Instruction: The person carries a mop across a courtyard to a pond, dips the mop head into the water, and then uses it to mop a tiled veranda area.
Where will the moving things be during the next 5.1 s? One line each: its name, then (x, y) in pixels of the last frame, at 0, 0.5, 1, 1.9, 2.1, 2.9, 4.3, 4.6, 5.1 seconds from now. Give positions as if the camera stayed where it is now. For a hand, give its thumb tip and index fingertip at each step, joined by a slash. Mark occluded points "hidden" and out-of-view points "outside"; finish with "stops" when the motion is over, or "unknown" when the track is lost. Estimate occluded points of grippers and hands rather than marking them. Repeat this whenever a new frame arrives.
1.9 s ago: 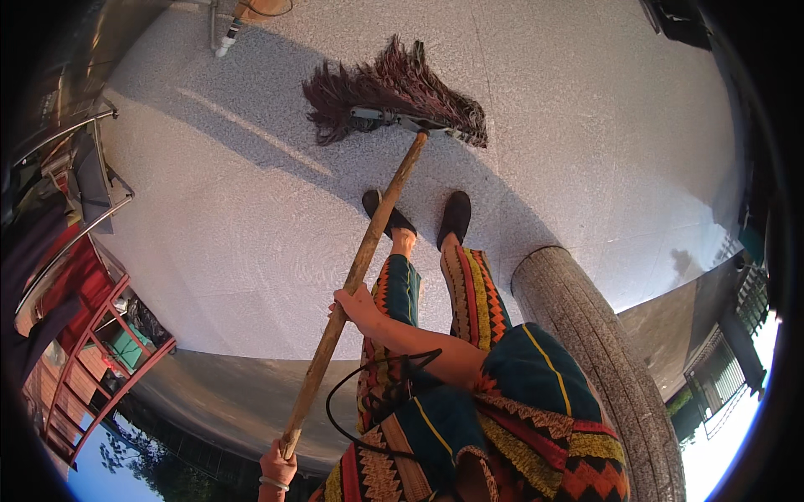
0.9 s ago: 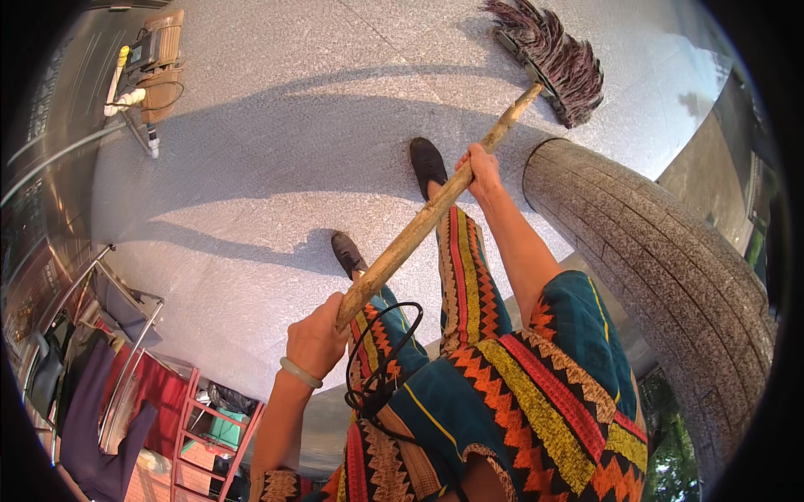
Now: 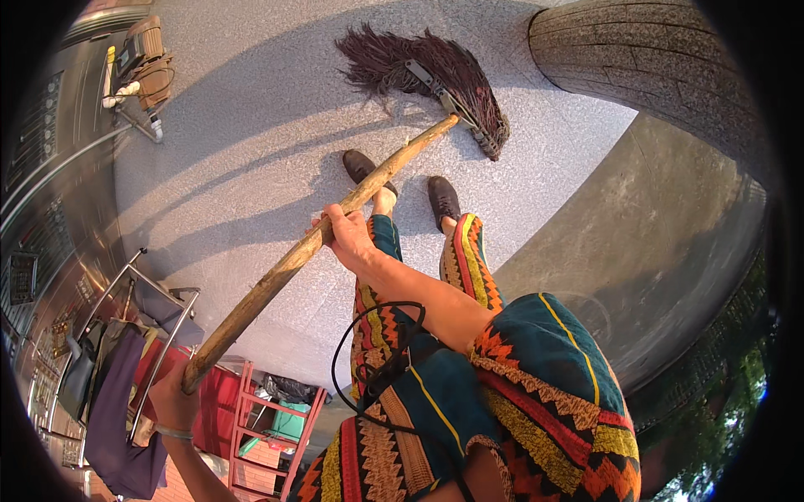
wooden-handled string mop: (382, 173) (496, 242) (326, 273) (190, 296) (150, 276) (199, 300) (264, 361) (299, 369) (265, 375)
left hand: (191, 376)/(189, 363) (384, 322)/(386, 309) (299, 412)/(290, 404) (265, 388)/(271, 388) (203, 337)/(212, 335) (265, 372)/(272, 368) (344, 415)/(347, 407) (373, 425)/(380, 417) (308, 406)/(312, 400)
right hand: (325, 208)/(325, 214) (514, 201)/(514, 207) (340, 256)/(343, 259) (215, 303)/(219, 302) (168, 272)/(171, 265) (227, 329)/(229, 320) (286, 354)/(287, 355) (325, 373)/(325, 369) (279, 371)/(279, 370)

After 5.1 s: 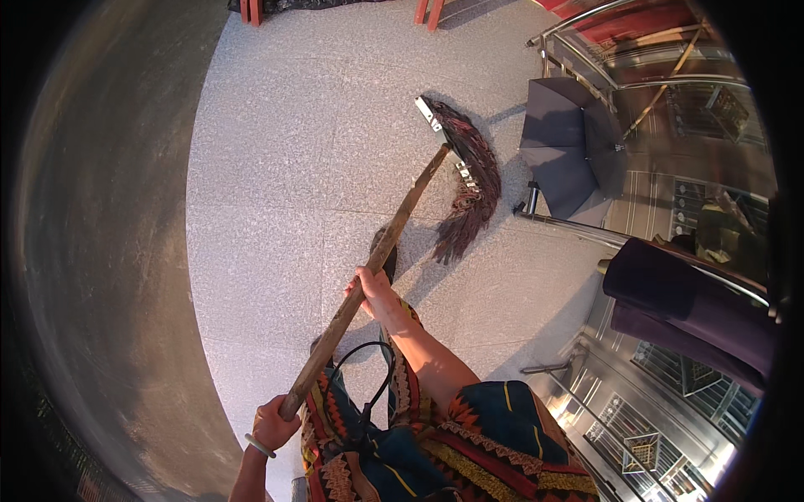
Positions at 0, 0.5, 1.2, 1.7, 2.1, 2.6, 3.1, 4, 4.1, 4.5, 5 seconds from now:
wooden-handled string mop: (389, 238) (428, 113) (484, 84) (479, 104) (445, 107) (420, 36) (466, 5) (339, 109) (322, 119) (276, 73) (277, 68)
left hand: (297, 418)/(290, 401) (294, 210)/(295, 199) (424, 106)/(424, 101) (411, 133)/(414, 128) (301, 161)/(305, 156) (299, 130)/(299, 120) (458, 63)/(446, 62) (168, 298)/(174, 283) (169, 338)/(170, 325) (213, 277)/(206, 275) (226, 252)/(222, 248)
right hand: (356, 267)/(358, 275) (402, 129)/(401, 135) (491, 80)/(489, 85) (485, 97)/(485, 102) (410, 115)/(411, 121) (387, 50)/(391, 58) (454, 19)/(458, 24) (294, 151)/(299, 162) (268, 174)/(277, 183) (253, 117)/(266, 115) (266, 102)/(269, 111)

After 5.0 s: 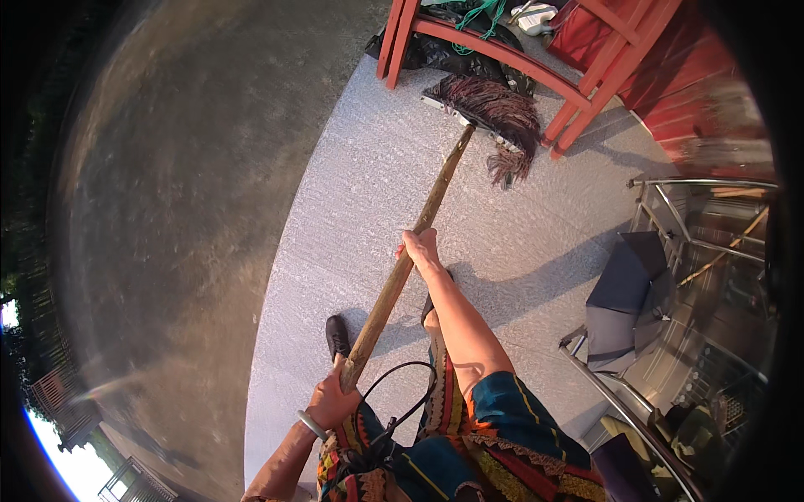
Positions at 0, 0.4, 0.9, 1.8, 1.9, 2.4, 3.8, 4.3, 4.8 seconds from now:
wooden-handled string mop: (427, 213) (312, 323) (333, 335) (380, 369) (323, 357) (289, 366) (268, 389) (280, 408) (293, 449)
left hand: (356, 389)/(348, 375) (227, 470)/(224, 461) (179, 449)/(177, 442) (208, 375)/(217, 365) (148, 361)/(153, 352) (109, 333)/(112, 327) (129, 399)/(137, 393) (167, 409)/(179, 408) (265, 441)/(272, 441)
right hand: (404, 229)/(403, 239) (273, 365)/(275, 368) (284, 357)/(285, 358) (364, 354)/(355, 356) (294, 345)/(286, 346) (253, 356)/(250, 355) (250, 367)/(242, 364) (269, 398)/(263, 394) (304, 442)/(302, 438)

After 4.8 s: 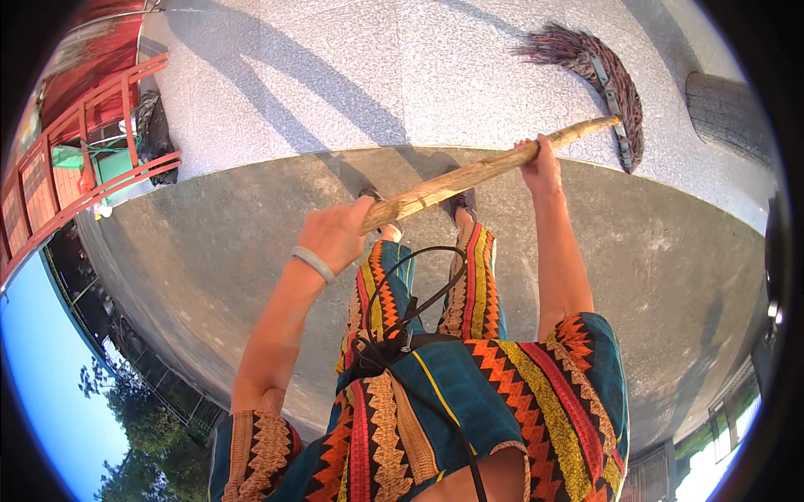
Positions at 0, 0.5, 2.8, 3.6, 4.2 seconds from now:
wooden-handled string mop: (502, 162) (438, 213) (233, 215) (213, 297) (271, 365)
left hand: (357, 231)/(364, 212) (341, 327)/(334, 309) outside (188, 376)/(190, 377) (263, 420)/(276, 419)
right hand: (536, 136)/(529, 140) (480, 153)/(480, 163) (246, 196)/(246, 199) (260, 236)/(253, 229) (272, 310)/(263, 299)

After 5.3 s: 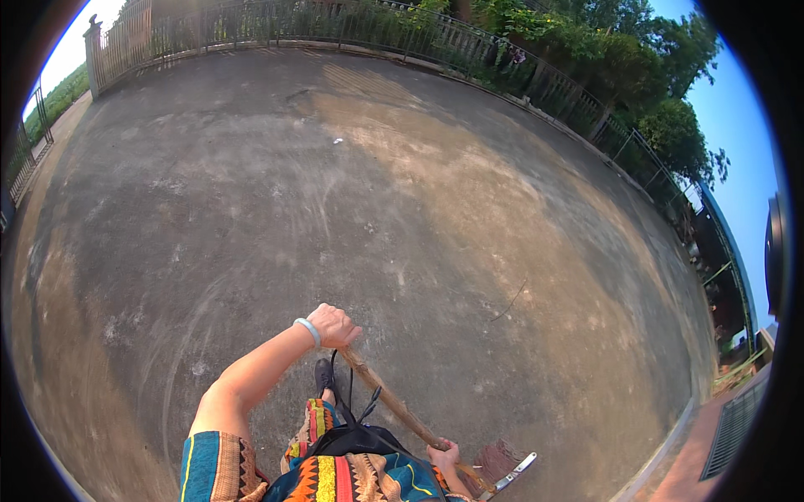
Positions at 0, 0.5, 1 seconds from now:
wooden-handled string mop: (420, 428) (390, 290) (408, 199)
left hand: (356, 334)/(338, 336) (368, 190)/(349, 197) (392, 118)/(379, 122)
right hand: (442, 442)/(446, 442) (415, 341)/(417, 342) (431, 260)/(432, 261)

